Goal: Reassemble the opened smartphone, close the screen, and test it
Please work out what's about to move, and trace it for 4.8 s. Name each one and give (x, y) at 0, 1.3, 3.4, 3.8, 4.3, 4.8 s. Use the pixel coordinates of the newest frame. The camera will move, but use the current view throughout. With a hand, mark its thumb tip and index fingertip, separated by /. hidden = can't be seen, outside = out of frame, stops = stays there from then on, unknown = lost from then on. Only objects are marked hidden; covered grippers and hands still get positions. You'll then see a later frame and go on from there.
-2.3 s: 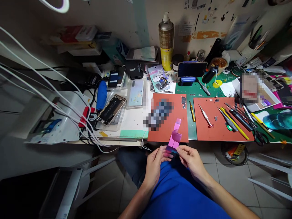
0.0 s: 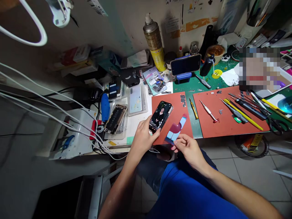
pink and blue adhesive sheet: (175, 132) (162, 121) (170, 136) (172, 135) (173, 135) (175, 134)
black-handled scissors: (272, 123) hidden (267, 118) (274, 124) (281, 134) (221, 175)
left hand: (158, 128)/(153, 115) (153, 126)/(149, 113) (171, 143)/(166, 140) (169, 142)/(168, 140) (171, 143)/(170, 142) (210, 181)/(206, 177)
right hand: (173, 140)/(173, 140) (162, 131)/(162, 132) (277, 129)/(275, 121) (278, 132)/(277, 126) (275, 128)/(277, 132) (214, 163)/(218, 167)

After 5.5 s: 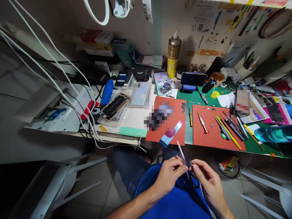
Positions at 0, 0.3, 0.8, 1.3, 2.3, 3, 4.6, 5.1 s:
black-handled scissors: (188, 170) (189, 170) (201, 166) (189, 158) (182, 155) (182, 153) (214, 139) (214, 139)
left hand: (190, 168)/(188, 175) (180, 158)/(180, 163) (165, 142)/(167, 147) (166, 137)/(166, 139) (168, 139)/(168, 142) (170, 138)/(169, 140) unknown
right hand: (193, 168)/(189, 164) (189, 182)/(183, 165) (204, 173)/(193, 171) (189, 166)/(185, 165) (178, 160)/(178, 159) (177, 156)/(177, 156) (214, 108)/(210, 109) (191, 132)/(190, 131)

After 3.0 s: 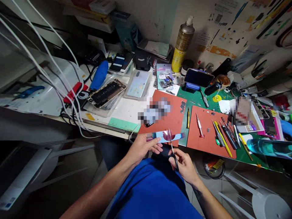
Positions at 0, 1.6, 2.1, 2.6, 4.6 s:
pink and blue adhesive sheet: (162, 137) hidden hidden hidden (149, 140)
black-handled scissors: (173, 154) (208, 144) stops
small blue adhesive piece: hidden (183, 142) (187, 139) (179, 134) hidden
right hand: (169, 158)/(168, 157) (219, 116)/(213, 116) (187, 135)/(186, 134) (187, 134)/(185, 134) unknown

